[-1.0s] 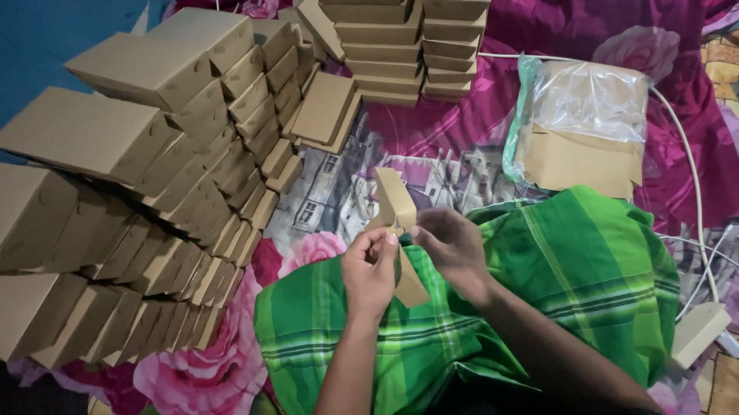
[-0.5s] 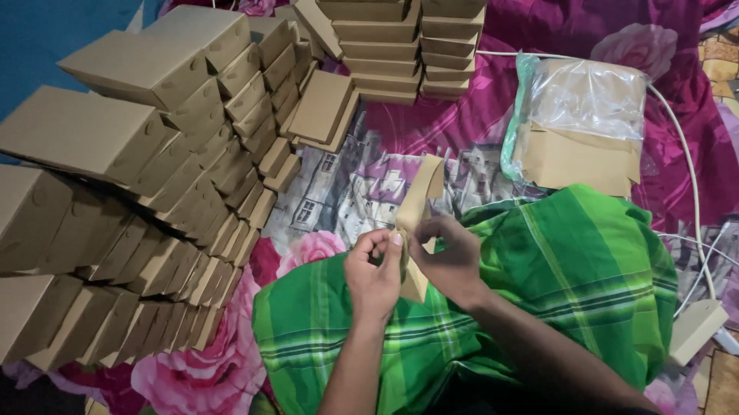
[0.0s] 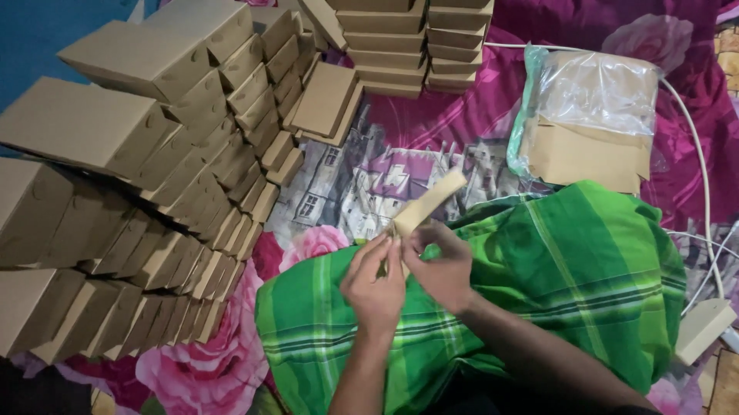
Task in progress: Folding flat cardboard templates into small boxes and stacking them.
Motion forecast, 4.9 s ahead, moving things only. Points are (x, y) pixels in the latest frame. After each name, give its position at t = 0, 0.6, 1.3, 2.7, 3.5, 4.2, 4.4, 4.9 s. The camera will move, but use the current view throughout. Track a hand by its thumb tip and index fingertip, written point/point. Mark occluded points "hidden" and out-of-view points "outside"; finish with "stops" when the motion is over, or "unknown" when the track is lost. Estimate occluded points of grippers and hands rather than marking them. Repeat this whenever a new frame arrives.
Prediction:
small brown cardboard box: (420, 216) (429, 207) (438, 205) (447, 215) (410, 239) (385, 166) (408, 171) (408, 166)
left hand: (396, 241)/(392, 240) (395, 243)/(394, 243) (401, 241)/(399, 242) (408, 243)/(402, 234) (405, 246)/(391, 225) (348, 181)/(336, 160) (376, 198)/(371, 185) (374, 192)/(368, 172)
right hand: (408, 242)/(408, 240) (411, 237)/(411, 244) (410, 238)/(409, 243) (407, 244)/(410, 239) (404, 234)/(409, 232) (435, 174)/(430, 180) (457, 178)/(448, 170) (451, 186)/(447, 164)

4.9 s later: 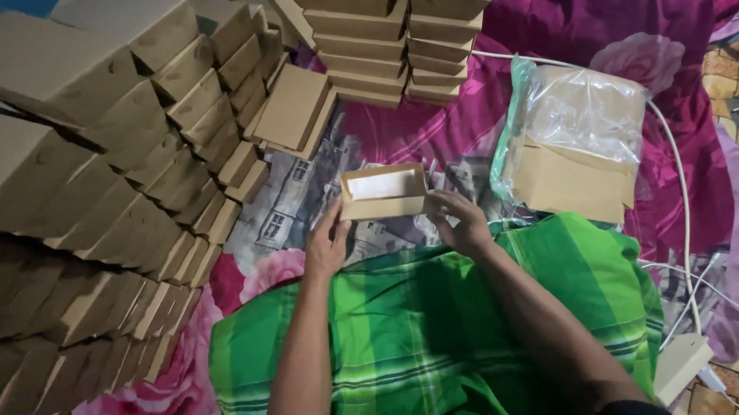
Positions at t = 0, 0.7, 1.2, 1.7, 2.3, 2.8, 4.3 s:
small brown cardboard box: (385, 191) (388, 205) (389, 205) (390, 208) (390, 209) (400, 234) (294, 97)
left hand: (346, 219)/(340, 196) (351, 222)/(353, 210) (355, 225)/(359, 216) (356, 225)/(357, 212) (353, 219)/(348, 200) (356, 218)/(355, 211) (301, 196)/(275, 183)
right hand: (431, 215)/(427, 191) (433, 211)/(423, 200) (434, 208)/(421, 205) (432, 209)/(424, 199) (433, 213)/(425, 190) (443, 205)/(440, 193) (303, 100)/(336, 82)

